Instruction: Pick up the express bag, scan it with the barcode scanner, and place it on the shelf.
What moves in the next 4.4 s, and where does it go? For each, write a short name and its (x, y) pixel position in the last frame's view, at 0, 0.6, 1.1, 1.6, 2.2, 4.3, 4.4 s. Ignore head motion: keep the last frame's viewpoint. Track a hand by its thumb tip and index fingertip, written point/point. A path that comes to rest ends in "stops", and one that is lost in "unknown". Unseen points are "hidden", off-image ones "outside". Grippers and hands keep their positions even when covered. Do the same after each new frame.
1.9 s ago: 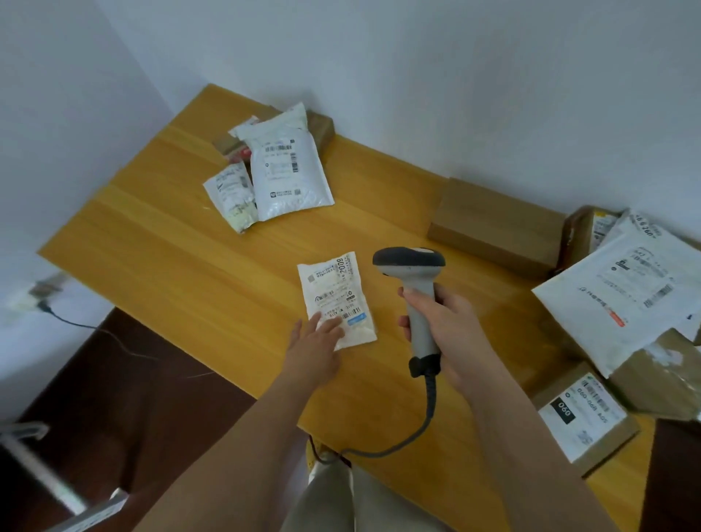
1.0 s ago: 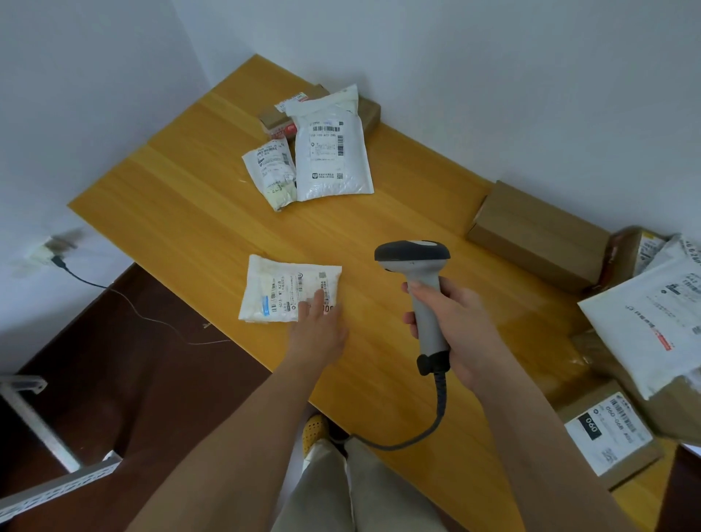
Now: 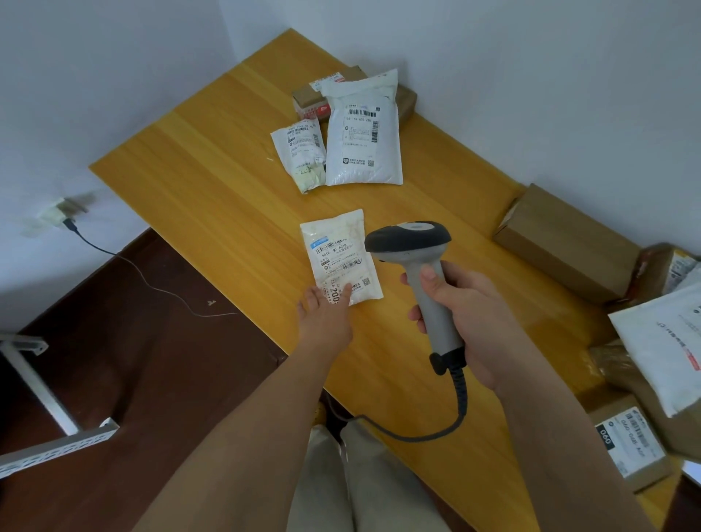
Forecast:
grey barcode scanner: (425, 281) (436, 278) (444, 286) (430, 330) hidden outside outside
small white express bag with blue mark: (341, 259) (341, 257) (335, 254) (323, 251) (47, 409) hidden outside
left hand: (341, 317)/(344, 279) (349, 301)/(345, 278) (343, 295)/(340, 293) (324, 311)/(309, 315) outside unknown
right hand: (415, 267)/(401, 268) (424, 263)/(411, 270) (431, 271)/(419, 277) (413, 313)/(402, 320) unknown

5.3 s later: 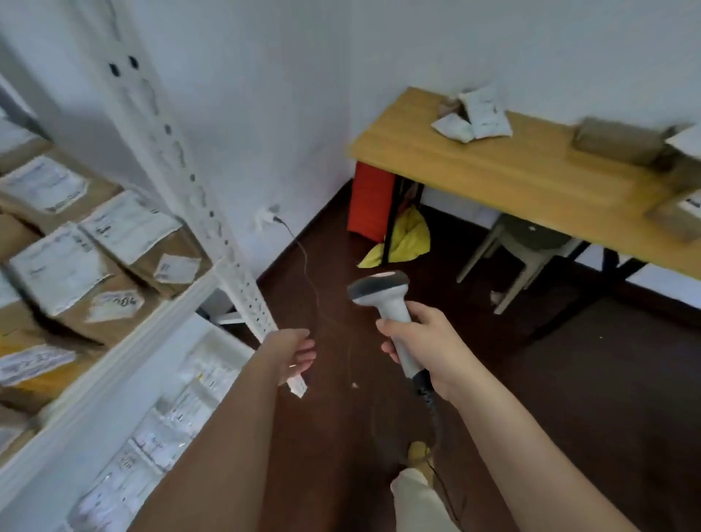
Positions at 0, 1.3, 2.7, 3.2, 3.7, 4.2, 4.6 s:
grey barcode scanner: (394, 318) (593, 74) (580, 99) (579, 104) (591, 95) (607, 80) (612, 77)
large white padded express bag: (485, 114) (485, 114) (525, 145) (524, 146) (524, 145) (528, 142) (531, 140)
left hand: (310, 336)/(313, 336) (503, 125)/(494, 121) (515, 164)/(528, 140) (523, 166)/(524, 149) (520, 154)/(500, 162) (524, 151)/(508, 160) (526, 149)/(512, 160)
right hand: (378, 322)/(382, 311) (584, 73)/(584, 71) (572, 98)/(571, 98) (572, 101)/(570, 102) (589, 87)/(580, 93) (604, 73)/(595, 78) (609, 67)/(598, 76)

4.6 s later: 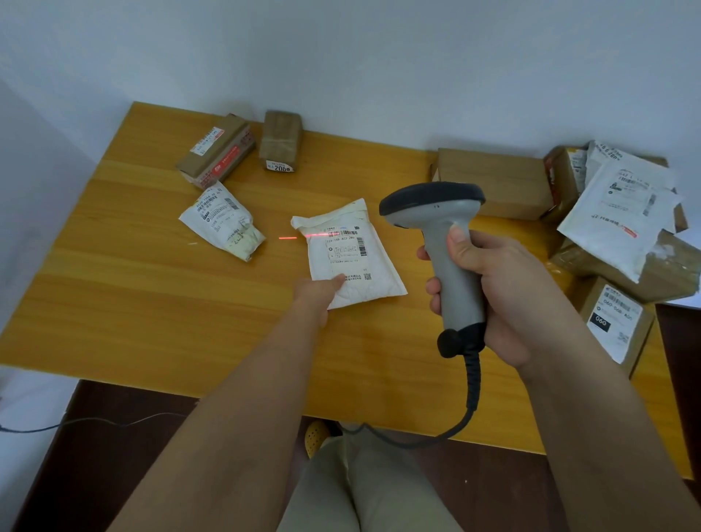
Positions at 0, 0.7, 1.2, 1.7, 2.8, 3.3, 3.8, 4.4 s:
grey barcode scanner: (449, 252) (373, 303) outside hidden hidden hidden hidden hidden
large white padded express bag: (348, 253) (264, 311) outside hidden hidden outside hidden hidden
left hand: (346, 273)/(331, 281) (262, 337)/(248, 337) outside unknown
right hand: (438, 226)/(419, 236) (348, 289)/(331, 293) outside unknown

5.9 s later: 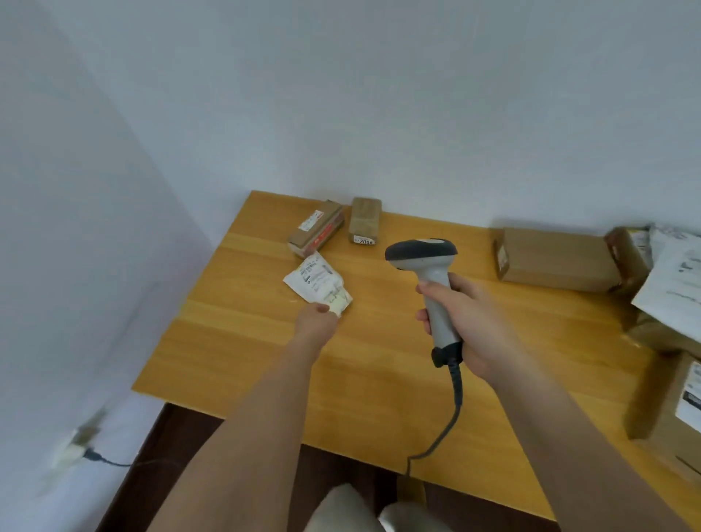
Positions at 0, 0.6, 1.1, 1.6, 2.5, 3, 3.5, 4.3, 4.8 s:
grey barcode scanner: (434, 289) (370, 255) (368, 264) (362, 265) (388, 273) (397, 269) (402, 277) outside hidden
small white express bag with yellowish end: (319, 283) (333, 298) (332, 310) (336, 310) (332, 308) (334, 306) (326, 306) outside hidden
left hand: (330, 317)/(329, 309) (329, 327)/(342, 298) (329, 314)/(341, 280) (345, 306)/(350, 287) (341, 313)/(332, 312) (335, 305)/(329, 309) (324, 307)/(318, 308) outside unknown
right hand: (416, 279)/(414, 279) (357, 249)/(358, 250) (357, 261)/(356, 261) (356, 254)/(352, 262) (380, 259)/(373, 269) (389, 253)/(380, 264) (392, 258)/(381, 271) outside unknown

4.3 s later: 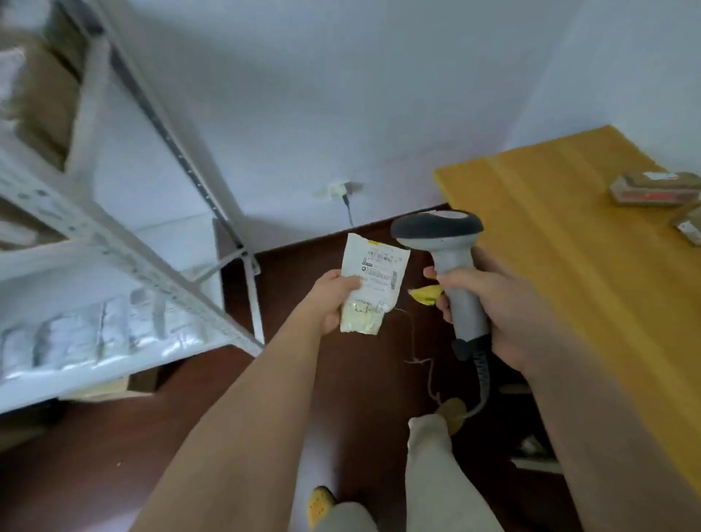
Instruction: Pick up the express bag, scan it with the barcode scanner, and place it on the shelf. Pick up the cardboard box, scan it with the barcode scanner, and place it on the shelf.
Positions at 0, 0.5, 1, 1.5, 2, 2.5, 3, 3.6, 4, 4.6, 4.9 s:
grey barcode scanner: (452, 270) outside outside outside outside outside outside outside (380, 505) outside outside
small white express bag with yellowish end: (371, 283) outside outside outside outside outside outside hidden hidden hidden hidden
left hand: (361, 289)/(358, 280) outside outside outside outside outside outside (102, 362)/(124, 361) (342, 323)/(357, 323) (619, 259)/(614, 265) (667, 242)/(660, 245)
right hand: (431, 277)/(428, 252) outside outside outside outside outside outside outside (352, 468)/(389, 458) outside outside

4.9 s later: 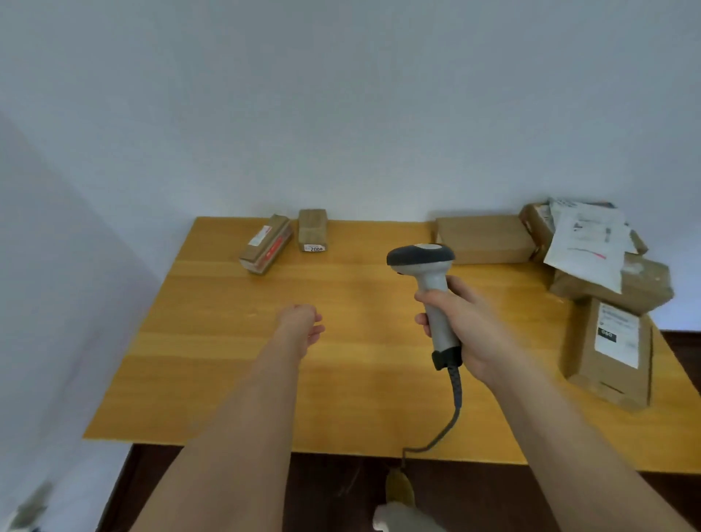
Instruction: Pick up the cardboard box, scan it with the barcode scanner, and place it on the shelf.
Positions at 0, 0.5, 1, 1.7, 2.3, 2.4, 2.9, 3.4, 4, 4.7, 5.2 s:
grey barcode scanner: (433, 292) (356, 222) (343, 226) (345, 236) (344, 219) (344, 218) (351, 219) (430, 270) outside hidden hidden
long cardboard box with red and white label: (266, 243) (266, 241) (293, 258) (301, 278) (292, 274) (292, 275) (292, 277) (307, 315) outside hidden hidden
left hand: (310, 311)/(310, 308) (257, 258)/(237, 251) (288, 274)/(275, 265) (297, 283)/(278, 280) (278, 275)/(274, 275) (278, 274)/(275, 275) (278, 277)/(274, 280) (307, 336)/(283, 330) outside unknown
right hand: (414, 292)/(418, 280) (344, 224)/(345, 220) (331, 228)/(333, 225) (338, 223)/(333, 236) (340, 211)/(334, 222) (340, 209)/(334, 222) (346, 208)/(340, 219) (422, 255)/(405, 267) unknown

